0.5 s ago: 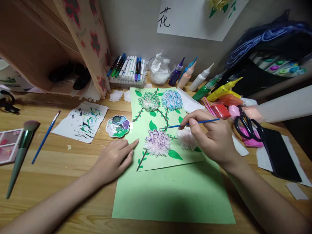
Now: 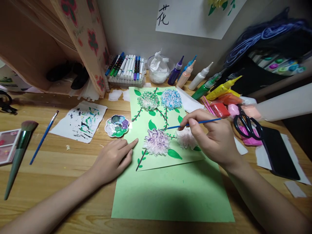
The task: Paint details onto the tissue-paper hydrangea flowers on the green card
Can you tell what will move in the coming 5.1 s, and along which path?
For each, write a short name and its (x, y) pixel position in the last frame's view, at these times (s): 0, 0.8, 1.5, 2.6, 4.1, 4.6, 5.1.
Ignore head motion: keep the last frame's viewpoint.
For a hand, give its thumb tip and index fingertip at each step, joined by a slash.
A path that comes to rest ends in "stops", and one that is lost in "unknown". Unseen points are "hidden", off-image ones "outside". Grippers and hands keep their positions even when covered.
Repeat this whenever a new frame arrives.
thin blue paintbrush: (191, 124) (190, 116) (190, 118) (189, 116) (193, 116) (196, 116) (202, 114)
right hand: (189, 121)/(183, 128) (191, 108)/(186, 117) (191, 110)/(186, 119) (192, 108)/(185, 117) (193, 108)/(187, 118) (197, 106)/(190, 117) (201, 103)/(196, 115)

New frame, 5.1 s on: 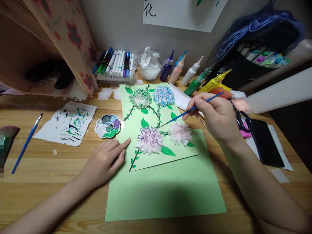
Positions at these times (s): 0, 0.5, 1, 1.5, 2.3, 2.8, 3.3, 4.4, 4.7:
thin blue paintbrush: (192, 110) (188, 112) (186, 113) (189, 111) (135, 131) (134, 131) (136, 127) (187, 115) (187, 115)
right hand: (190, 99)/(186, 111) (188, 99)/(185, 112) (185, 101)/(183, 113) (189, 99)/(186, 112) (136, 133)/(130, 134) (136, 132)/(128, 133) (139, 129)/(131, 129) (194, 104)/(186, 114) (193, 105)/(185, 114)

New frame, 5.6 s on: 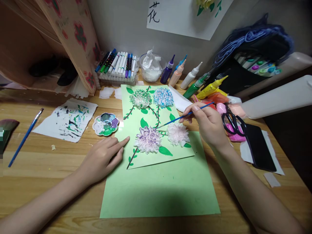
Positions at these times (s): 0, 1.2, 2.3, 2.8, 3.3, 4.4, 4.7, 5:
thin blue paintbrush: (185, 116) (126, 121) (194, 126) (191, 125) (193, 122) stops
right hand: (193, 106)/(184, 114) (125, 121)/(121, 125) (200, 121)/(194, 124) (197, 119)/(191, 122) (202, 116)/(196, 120) (199, 117)/(191, 123) (203, 116)/(196, 122) (200, 118)/(192, 122)

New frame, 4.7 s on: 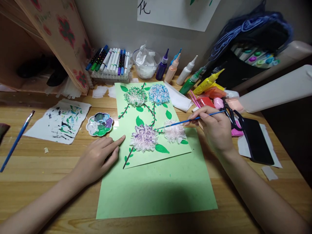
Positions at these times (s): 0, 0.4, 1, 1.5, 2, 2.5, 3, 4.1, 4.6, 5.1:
thin blue paintbrush: (191, 120) (189, 121) (192, 121) (188, 121) (186, 120) (188, 119) (187, 121) (110, 127) stops
left hand: (118, 149)/(125, 137) (117, 149)/(125, 137) (117, 149)/(126, 137) (117, 149)/(126, 137) (117, 149)/(126, 137) (117, 149)/(126, 136) (117, 149)/(125, 137) (115, 160)/(123, 156) (116, 160)/(124, 153) (116, 159)/(124, 152)
right hand: (198, 112)/(191, 118) (195, 114)/(187, 119) (199, 113)/(191, 119) (194, 114)/(187, 120) (194, 114)/(187, 119) (196, 112)/(190, 117) (193, 114)/(187, 119) (110, 126)/(108, 132) (112, 122)/(110, 130) (113, 122)/(110, 129)

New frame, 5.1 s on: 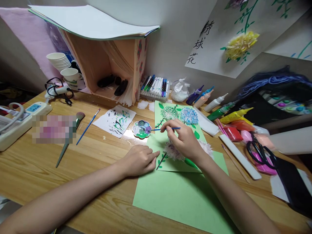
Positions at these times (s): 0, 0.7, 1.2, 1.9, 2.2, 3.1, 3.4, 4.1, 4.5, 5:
thin blue paintbrush: (164, 129) (213, 130) (208, 146) (198, 148) (197, 147) (199, 147) (198, 148) (191, 142) (166, 135) (204, 142)
right hand: (167, 127)/(163, 132) (217, 128)/(209, 130) (209, 146)/(203, 148) (197, 148)/(192, 151) (196, 147)/(192, 150) (198, 147)/(194, 151) (198, 148)/(194, 152) (192, 146)/(183, 145) (168, 137)/(161, 137) (205, 136)/(195, 144)

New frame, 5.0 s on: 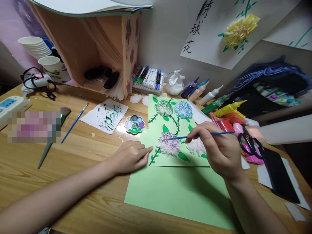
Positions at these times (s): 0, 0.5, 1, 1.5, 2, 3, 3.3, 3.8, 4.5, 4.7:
thin blue paintbrush: (197, 136) (189, 141) (187, 143) (185, 143) (188, 142) (187, 140) (187, 140) (170, 135) (190, 130) (189, 133)
right hand: (198, 130)/(187, 138) (190, 136)/(183, 145) (188, 139)/(182, 147) (187, 140)/(181, 148) (188, 139)/(181, 147) (190, 136)/(183, 142) (190, 136)/(183, 142) (172, 139)/(162, 135) (192, 127)/(180, 132) (195, 125)/(185, 135)

